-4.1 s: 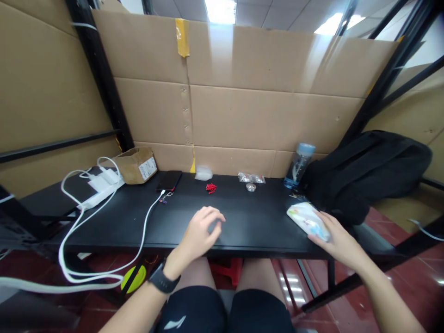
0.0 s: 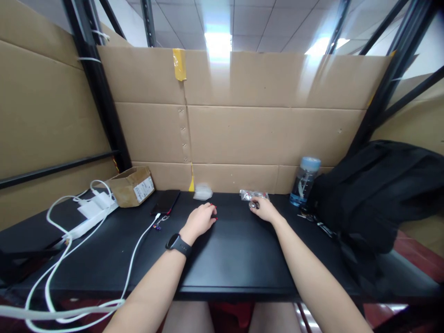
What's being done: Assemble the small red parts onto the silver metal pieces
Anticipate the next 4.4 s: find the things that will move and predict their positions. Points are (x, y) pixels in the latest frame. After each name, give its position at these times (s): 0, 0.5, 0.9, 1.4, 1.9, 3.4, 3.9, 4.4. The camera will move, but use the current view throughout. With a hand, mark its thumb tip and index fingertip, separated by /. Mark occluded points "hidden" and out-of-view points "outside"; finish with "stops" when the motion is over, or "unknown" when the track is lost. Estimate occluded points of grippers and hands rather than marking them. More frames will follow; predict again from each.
silver metal disc: (253, 204) (254, 205) (254, 206) (254, 205) (246, 196) (235, 204) (236, 219) (239, 223)
small red peg: hidden hidden (215, 219) (221, 208) (228, 196) (234, 204) (240, 218) (240, 220)
right hand: (252, 209)/(250, 203) (255, 207)/(251, 202) (253, 207)/(252, 203) (254, 208)/(253, 202) (246, 203)/(248, 193) (236, 205)/(237, 210) (240, 214)/(241, 217) (253, 209)/(253, 206)

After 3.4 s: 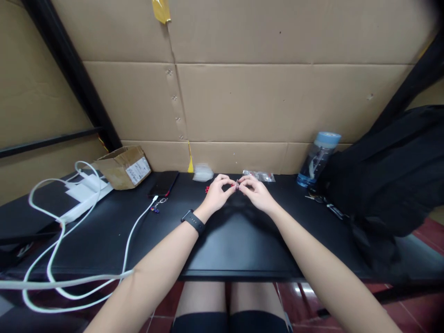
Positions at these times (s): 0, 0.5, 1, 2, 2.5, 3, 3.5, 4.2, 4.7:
silver metal disc: (237, 186) (238, 201) (242, 205) (242, 205) (242, 205) (242, 205) (242, 205) (239, 204) (238, 189)
small red peg: (236, 185) (242, 199) (243, 202) (243, 202) (243, 202) (243, 202) (243, 202) (243, 201) (244, 187)
silver metal disc: hidden hidden (258, 187) (242, 182) (235, 183) (237, 187) (239, 196) (230, 191) (236, 189)
small red peg: hidden hidden hidden (231, 184) (233, 183) (237, 187) (242, 192) (226, 189) (231, 186)
left hand: (236, 186)/(236, 186) (227, 191)/(231, 186) (212, 193)/(211, 191) (233, 185)/(234, 186) (233, 184)/(235, 184) (233, 185)/(234, 185) (234, 188)/(239, 186) (227, 189)/(228, 190) (235, 187)/(235, 189)
right hand: (239, 186)/(239, 191) (242, 195)/(243, 198) (256, 190)/(256, 187) (242, 187)/(246, 175) (236, 193)/(239, 184) (236, 187)/(236, 188) (240, 188)/(241, 191) (242, 201)/(241, 203) (238, 188)/(240, 189)

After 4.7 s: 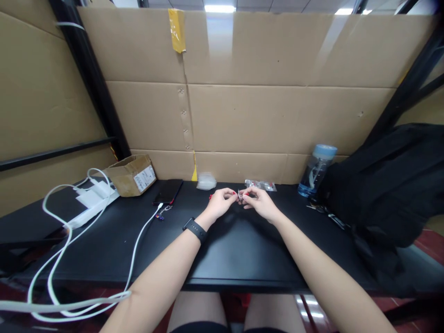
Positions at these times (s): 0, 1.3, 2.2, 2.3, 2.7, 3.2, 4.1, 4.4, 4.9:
silver metal disc: (242, 197) (242, 199) (245, 204) (245, 203) (253, 192) (253, 190) (255, 201) (256, 205) (250, 207)
small red peg: (248, 195) (247, 199) (249, 203) (249, 201) (258, 194) (258, 192) (258, 200) (259, 203) (253, 205)
silver metal disc: (239, 197) (240, 199) (243, 204) (243, 203) (251, 192) (252, 190) (253, 202) (254, 206) (248, 208)
small red peg: (235, 194) (237, 199) (239, 203) (240, 201) (247, 193) (248, 193) hidden hidden hidden
small clear plastic bag: hidden hidden hidden hidden (208, 179) (207, 175) (238, 201) stops
left hand: (239, 195)/(238, 197) (238, 201)/(239, 200) (242, 205)/(242, 205) (241, 204)/(241, 202) (209, 192)/(209, 192) (204, 184)/(208, 182) (244, 222)/(248, 212) (244, 225)/(250, 214) (243, 226)/(250, 216)
right hand: (242, 196)/(244, 197) (241, 211)/(239, 194) (244, 215)/(239, 198) (245, 213)/(240, 196) (249, 199)/(249, 186) (250, 198)/(250, 186) (254, 211)/(254, 202) (256, 215)/(256, 207) (248, 214)/(248, 205)

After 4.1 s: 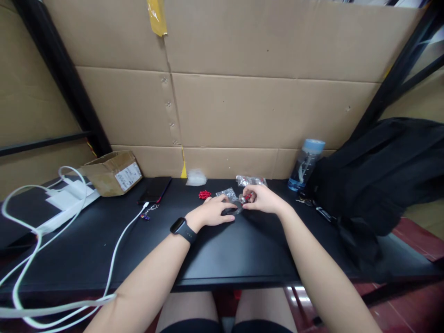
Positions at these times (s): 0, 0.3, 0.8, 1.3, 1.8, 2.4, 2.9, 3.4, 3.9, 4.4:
silver metal disc: (245, 198) (246, 202) (240, 204) (235, 203) (234, 202) hidden hidden hidden hidden hidden
silver metal disc: (243, 199) (244, 203) (238, 205) (233, 204) (232, 203) hidden hidden hidden hidden hidden
small clear plastic bag: (228, 198) (230, 197) (229, 198) (229, 198) (229, 197) (232, 202) (233, 207) (230, 195) (227, 202) (227, 197)
left hand: (234, 219)/(238, 209) (234, 222)/(240, 211) (233, 224)/(240, 213) (232, 226)/(239, 213) (231, 226)/(237, 213) (231, 225)/(236, 215) (222, 213)/(228, 209) (221, 201)/(222, 204) (222, 198)/(223, 197) (219, 197)/(222, 187)
right hand: (244, 208)/(244, 199) (246, 211)/(246, 204) (239, 211)/(238, 202) (240, 206)/(238, 200) (234, 208)/(234, 198) (236, 197)/(236, 193) (237, 199)/(234, 192) (240, 201)/(240, 202) (232, 206)/(228, 201) (234, 197)/(232, 190)

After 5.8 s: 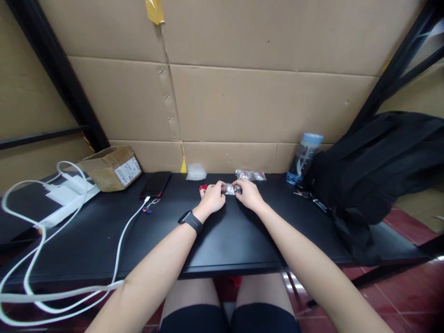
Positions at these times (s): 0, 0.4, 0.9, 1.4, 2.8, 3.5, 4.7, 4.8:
small clear plastic bag: (230, 189) (232, 189) (227, 181) (230, 175) stops
silver metal disc: hidden hidden hidden hidden (250, 185) (248, 179) (227, 181) (226, 181)
left hand: (221, 195)/(226, 188) (222, 196)/(227, 187) (217, 190)/(219, 182) (202, 185)/(204, 183) (206, 192)/(205, 188) (205, 190)/(206, 191) (224, 182)/(226, 181) (223, 182)/(226, 182)
right hand: (237, 193)/(231, 187) (236, 194)/(231, 187) (227, 191)/(226, 185) (242, 185)/(241, 180) (249, 190)/(247, 183) (247, 187)/(244, 175) (227, 190)/(228, 176) (226, 190)/(228, 177)

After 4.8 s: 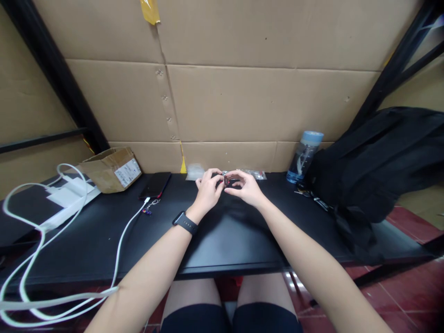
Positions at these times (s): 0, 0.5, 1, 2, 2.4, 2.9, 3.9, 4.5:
silver metal disc: (225, 181) (228, 183) (230, 195) (237, 205) stops
small red peg: (224, 180) (228, 183) (233, 193) (237, 200) stops
silver metal disc: hidden hidden hidden (250, 185) (250, 184) (231, 181) (224, 182) (227, 185)
left hand: (223, 182)/(226, 182) (225, 182)/(226, 183) (221, 187)/(223, 186) (204, 197)/(205, 195) (207, 194)/(207, 196) (220, 184)/(219, 184) (222, 183)/(221, 179) (223, 184)/(220, 180)
right hand: (225, 190)/(227, 177) (229, 183)/(229, 186) (235, 189)/(235, 192) (249, 189)/(249, 182) (249, 186)/(249, 177) (232, 189)/(232, 176) (225, 192)/(229, 176) (226, 186)/(227, 187)

